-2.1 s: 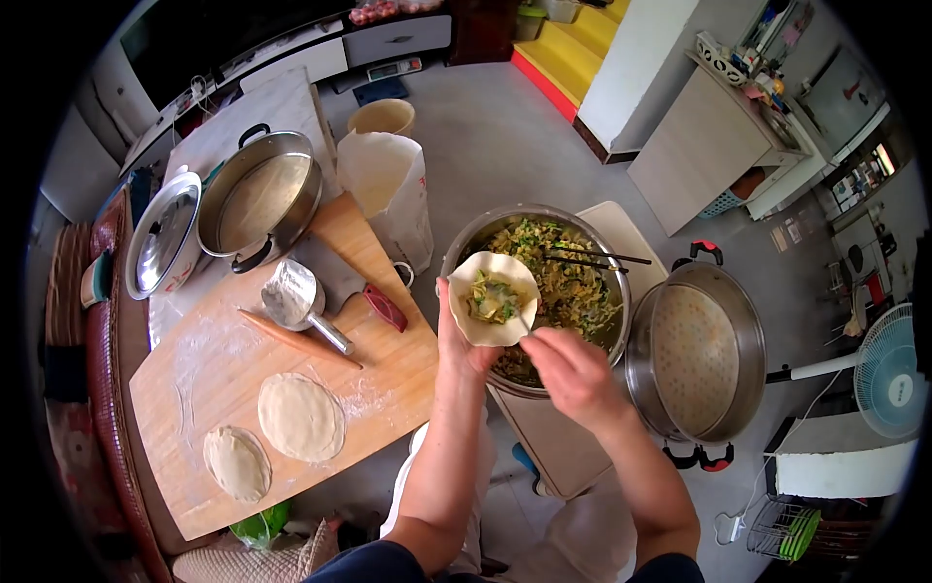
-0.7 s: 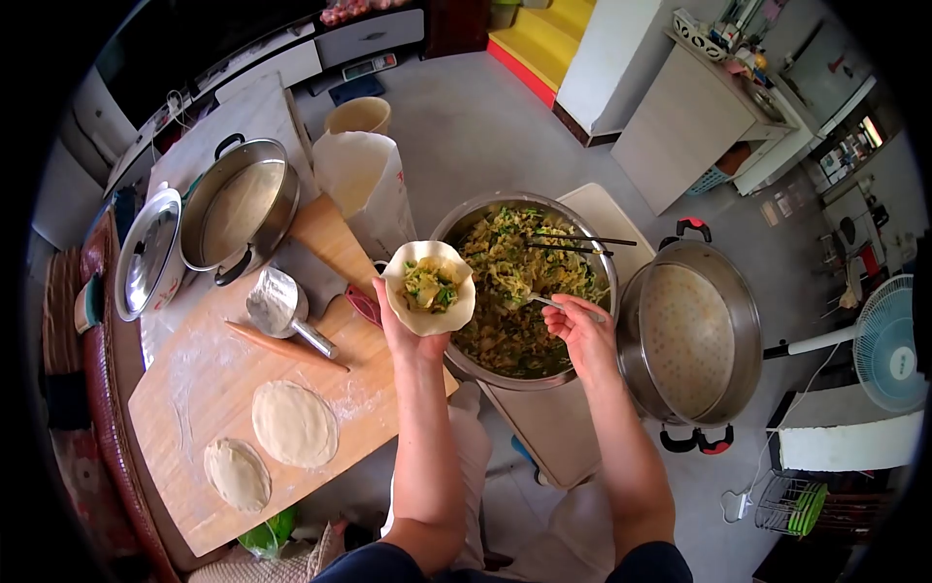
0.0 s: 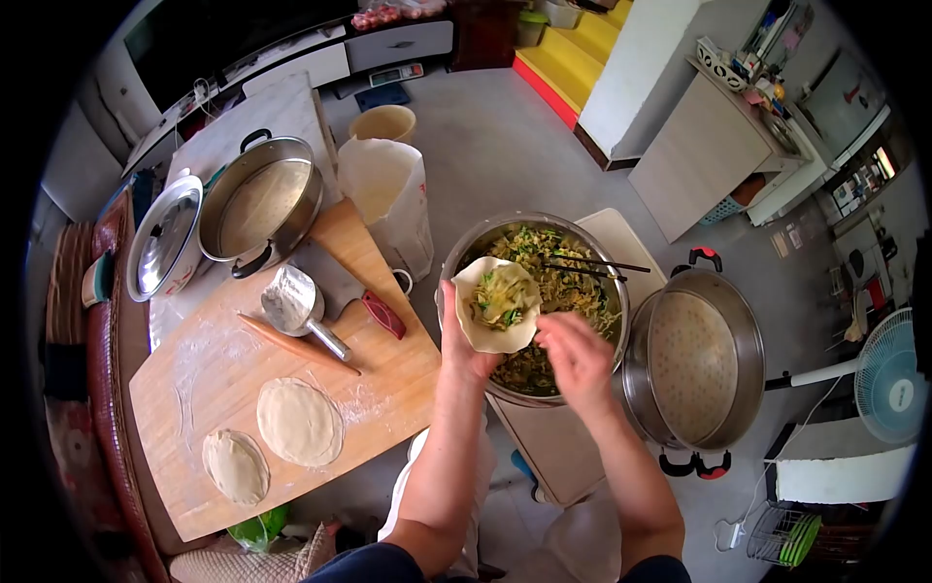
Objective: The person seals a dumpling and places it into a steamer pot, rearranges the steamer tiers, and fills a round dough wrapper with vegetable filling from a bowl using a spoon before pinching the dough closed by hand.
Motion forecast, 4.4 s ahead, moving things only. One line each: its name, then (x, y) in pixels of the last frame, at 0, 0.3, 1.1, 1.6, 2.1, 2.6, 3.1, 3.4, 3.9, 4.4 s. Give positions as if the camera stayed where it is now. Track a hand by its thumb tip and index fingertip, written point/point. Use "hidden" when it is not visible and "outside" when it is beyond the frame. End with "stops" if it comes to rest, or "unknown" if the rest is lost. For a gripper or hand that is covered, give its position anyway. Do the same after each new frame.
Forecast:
dumpling wrapper with vegetable filling: (497, 305) (492, 304) (494, 306) (522, 320) (518, 315) (526, 314) stops
metal spoon: (530, 315) (528, 313) (567, 352) (552, 390) stops
left hand: (441, 280)/(489, 263) (438, 281)/(486, 263) (446, 275)/(494, 264) (476, 277)/(531, 277) (469, 277)/(526, 272) (473, 281)/(524, 273) (487, 288)/(534, 274) stops
right hand: (550, 338)/(541, 318) (547, 350)/(540, 332) (574, 357)/(570, 350) (576, 309)/(579, 291) (596, 284)/(600, 266) (557, 358)/(571, 347) (554, 355)/(578, 335) (561, 351)/(582, 332) (565, 348)/(580, 331) (567, 346)/(577, 336)

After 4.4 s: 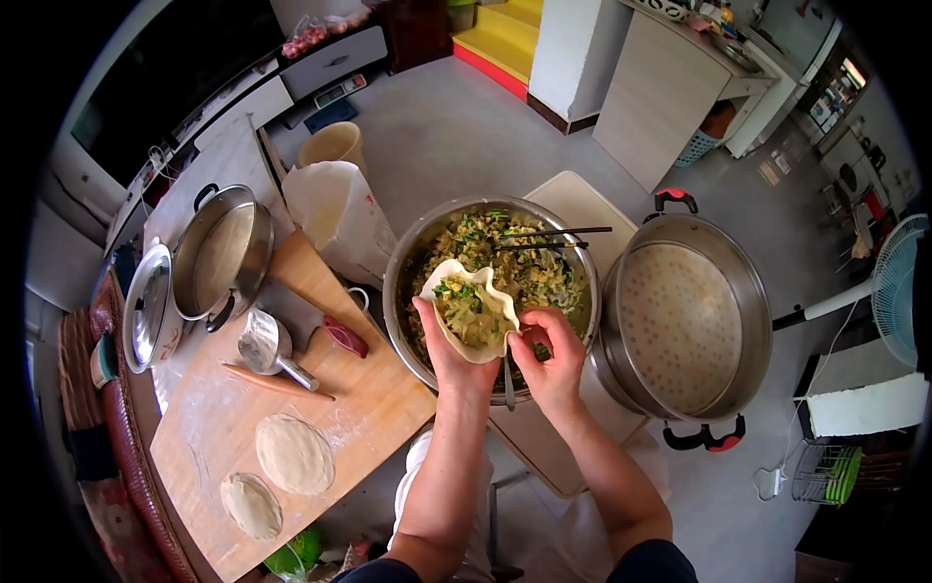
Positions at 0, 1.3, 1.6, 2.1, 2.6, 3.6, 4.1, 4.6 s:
dumpling wrapper with vegetable filling: (470, 310) (490, 316) (478, 310) (479, 311) (473, 312) (474, 307) (464, 298) (440, 295)
left hand: (416, 300)/(458, 269) (442, 297)/(485, 274) (438, 301)/(486, 286) (440, 303)/(490, 288) (438, 306)/(476, 287) (438, 307)/(484, 290) (458, 297)/(470, 275) (444, 299)/(449, 277)
right hand: (516, 336)/(524, 323) (522, 316)/(532, 302) (502, 324)/(502, 314) (491, 325)/(508, 306) (501, 320)/(504, 313) (505, 320)/(507, 316) (495, 314)/(502, 294) (468, 302)/(468, 289)

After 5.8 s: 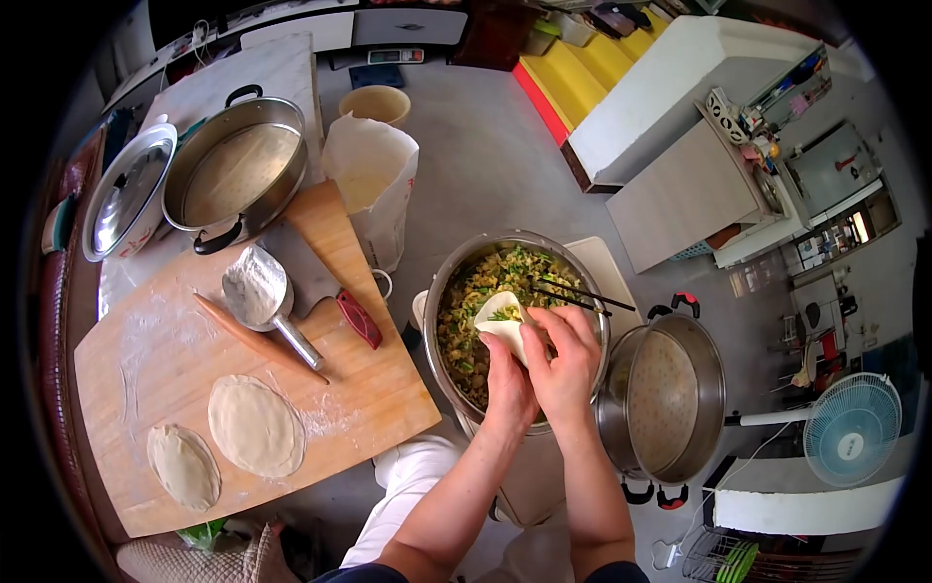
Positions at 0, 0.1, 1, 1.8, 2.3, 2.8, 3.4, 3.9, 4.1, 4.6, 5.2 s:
left hand: (478, 334)/(519, 308) (484, 331)/(519, 308) (508, 326)/(510, 306) (490, 330)/(515, 308) (493, 330)/(517, 307) (494, 329)/(521, 308) (479, 319)/(523, 308) (474, 321)/(517, 306) stops
right hand: (531, 328)/(538, 314) (533, 325)/(538, 318) (538, 331)/(543, 318) (525, 329)/(536, 313) (532, 330)/(538, 320) (537, 330)/(541, 321) (571, 332)/(574, 320) (545, 358)/(556, 343) (544, 358)/(550, 343) (542, 354)/(545, 347) (527, 364)/(536, 353)

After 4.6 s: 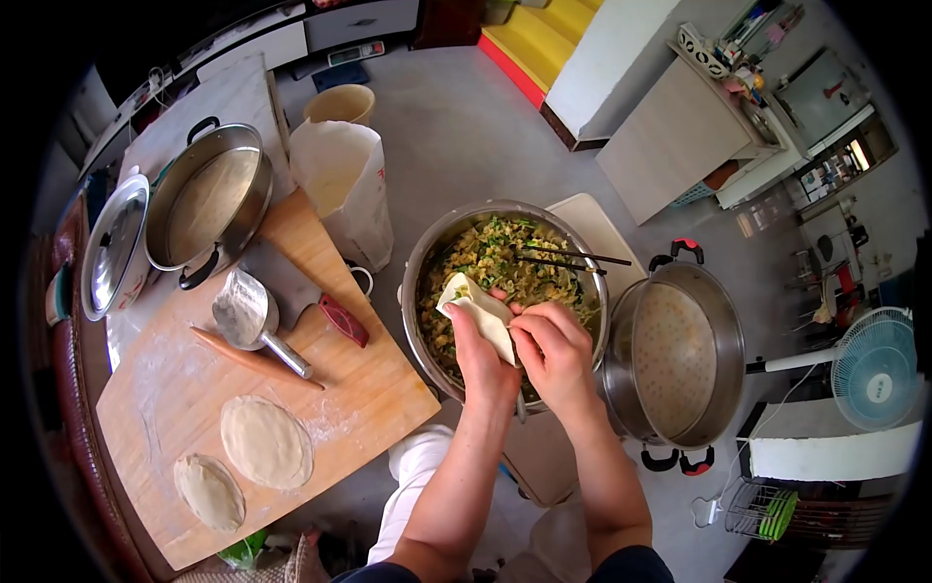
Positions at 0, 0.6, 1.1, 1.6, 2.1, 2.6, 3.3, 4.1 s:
dumpling wrapper with vegetable filling: (478, 313) (473, 311) (474, 312) (478, 309) (497, 316) (512, 325) (545, 316) (546, 320)
left hand: (444, 307)/(481, 287) (442, 307)/(479, 289) (442, 307)/(480, 291) (449, 307)/(486, 292) (444, 302)/(494, 288) (486, 311)/(504, 305) (562, 331)/(543, 287) (546, 320)/(530, 282)
right hand: (520, 329)/(522, 321) (507, 341)/(514, 329) (512, 333)/(516, 319) (510, 327)/(513, 314) (545, 357)/(561, 331) (541, 358)/(557, 340) (588, 337)/(577, 320) (610, 337)/(595, 318)

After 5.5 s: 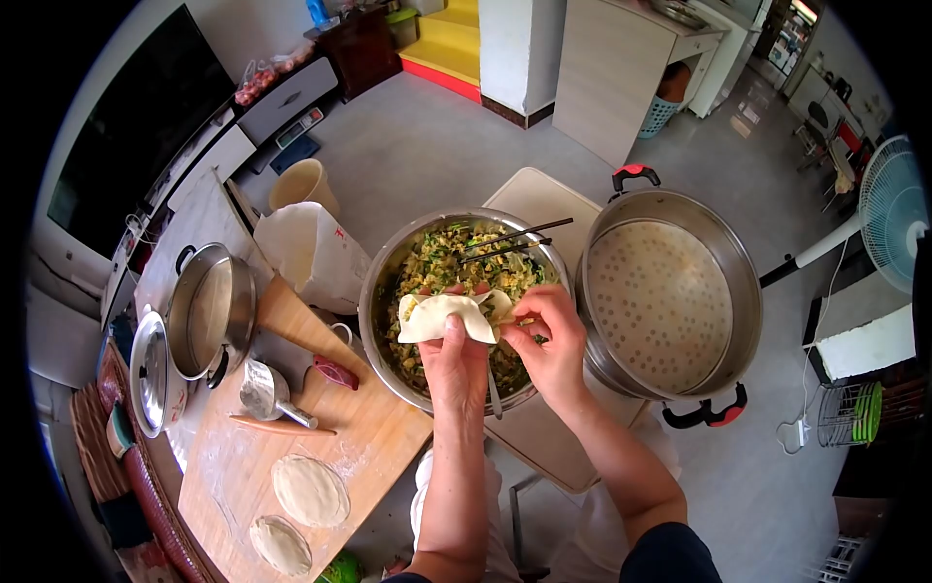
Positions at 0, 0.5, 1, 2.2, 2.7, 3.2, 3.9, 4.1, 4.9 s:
left hand: (453, 319)/(430, 288) (458, 316)/(433, 288) (460, 317)/(437, 289) (446, 316)/(424, 290) (442, 316)/(425, 292) (488, 334)/(433, 275) (478, 329)/(419, 277) (479, 329)/(422, 278) (464, 323)/(409, 281)
right hand: (506, 325)/(515, 305) (507, 323)/(507, 312) (511, 330)/(507, 315) (499, 340)/(503, 326) (496, 336)/(502, 323) (513, 321)/(515, 311) (506, 343)/(506, 319) (510, 339)/(504, 317) (514, 336)/(516, 327)

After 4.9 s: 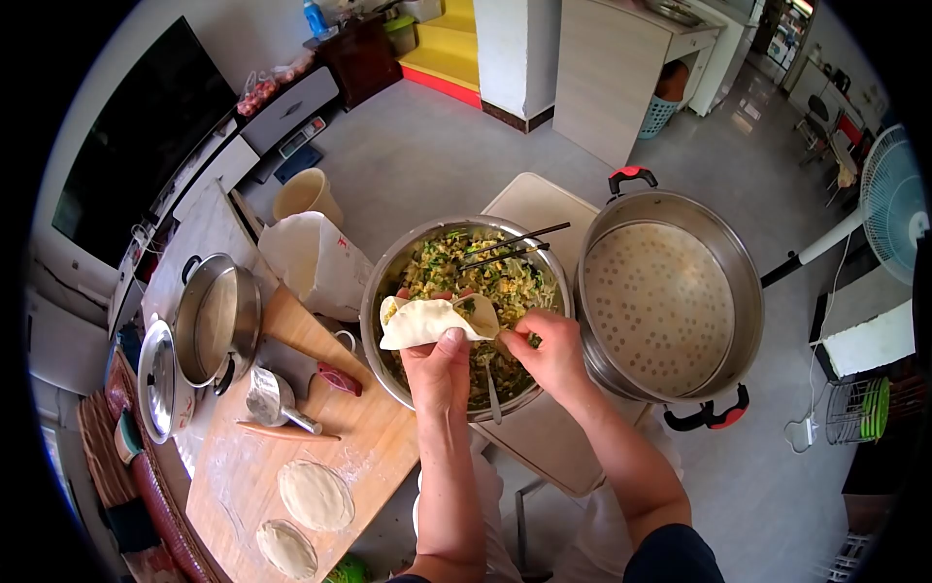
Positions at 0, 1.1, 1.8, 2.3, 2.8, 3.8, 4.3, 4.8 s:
left hand: (458, 330)/(406, 290) (469, 330)/(413, 292) (479, 338)/(423, 289) (485, 341)/(432, 284) (457, 337)/(411, 289) (469, 342)/(416, 287) (456, 339)/(411, 288) (453, 342)/(407, 289)
right hand: (511, 341)/(513, 333) (505, 335)/(502, 319) (509, 328)/(514, 320) (510, 330)/(509, 314) (514, 325)/(513, 284) (524, 328)/(507, 315) (513, 325)/(520, 270) (509, 328)/(507, 313)

